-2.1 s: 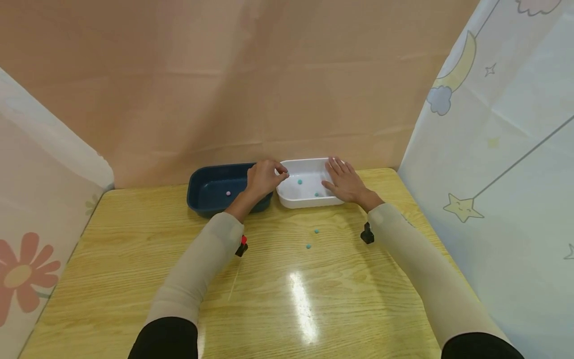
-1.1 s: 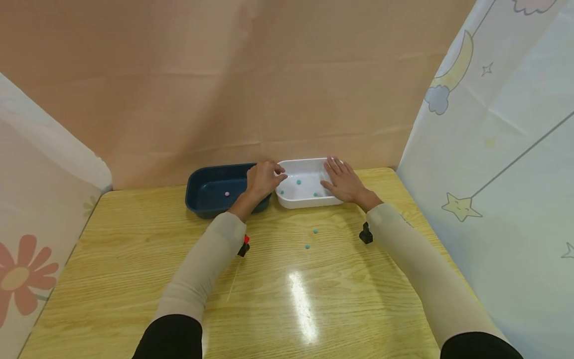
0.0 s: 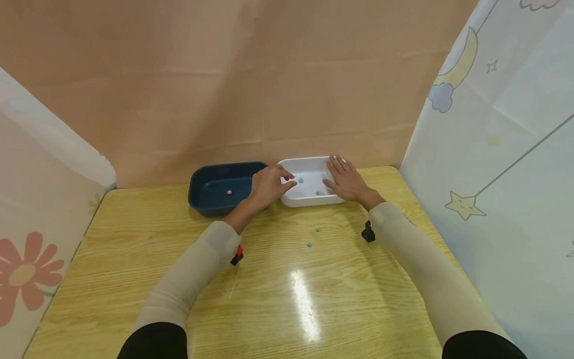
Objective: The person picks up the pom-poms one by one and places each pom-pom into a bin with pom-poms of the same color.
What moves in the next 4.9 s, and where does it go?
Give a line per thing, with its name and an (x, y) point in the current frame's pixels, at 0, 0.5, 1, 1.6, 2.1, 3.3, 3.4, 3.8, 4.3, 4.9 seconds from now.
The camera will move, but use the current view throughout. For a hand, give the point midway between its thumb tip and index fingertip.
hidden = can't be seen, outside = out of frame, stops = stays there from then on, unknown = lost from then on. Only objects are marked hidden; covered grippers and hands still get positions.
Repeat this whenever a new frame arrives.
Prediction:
left hand: (299, 181) (302, 187) (305, 195) (308, 213) (311, 231) (315, 247) (315, 248) (315, 249) (315, 250) (313, 237)

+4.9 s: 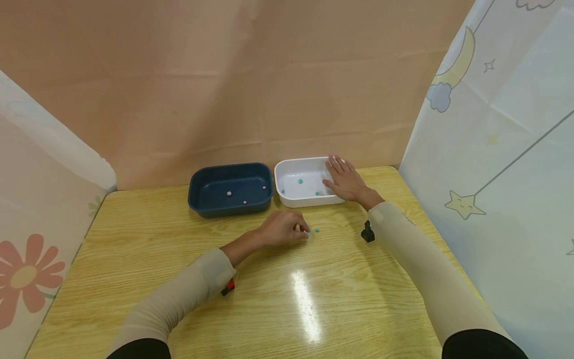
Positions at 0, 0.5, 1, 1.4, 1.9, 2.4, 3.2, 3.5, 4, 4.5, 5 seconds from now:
small light blue pom-pom: (308, 235) (306, 216) (299, 195) (293, 185) (291, 177) (290, 169) (287, 186) stops
left hand: (313, 238) (310, 218) (303, 197) (297, 186) (295, 177) (294, 169) (293, 167) (292, 167) (293, 170) (297, 176) (304, 187)

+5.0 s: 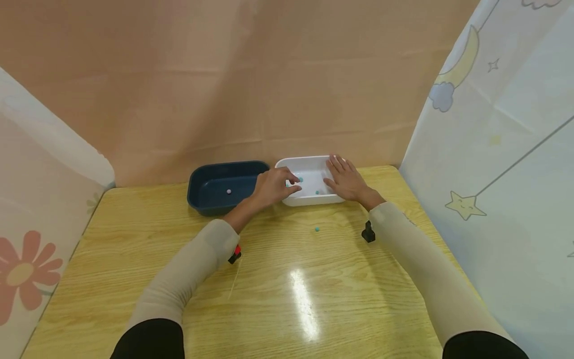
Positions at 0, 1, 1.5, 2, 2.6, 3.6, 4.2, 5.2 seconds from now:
small light blue pom-pom: (317, 228) (317, 228) (317, 228) (317, 228) (317, 230) (317, 231) (318, 226) (303, 195)
left hand: (304, 186) (319, 216) (322, 227) (321, 230) (322, 231) (323, 233) (322, 228) (308, 197)

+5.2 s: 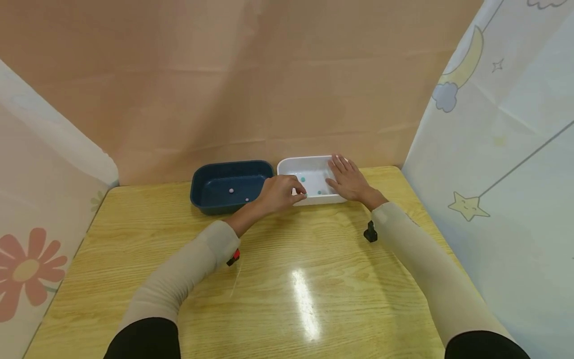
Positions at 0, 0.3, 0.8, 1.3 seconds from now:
small light blue pom-pom: (306, 194) (300, 187) (296, 179) (296, 176)
left hand: (310, 197) (305, 189) (300, 179) (300, 176)

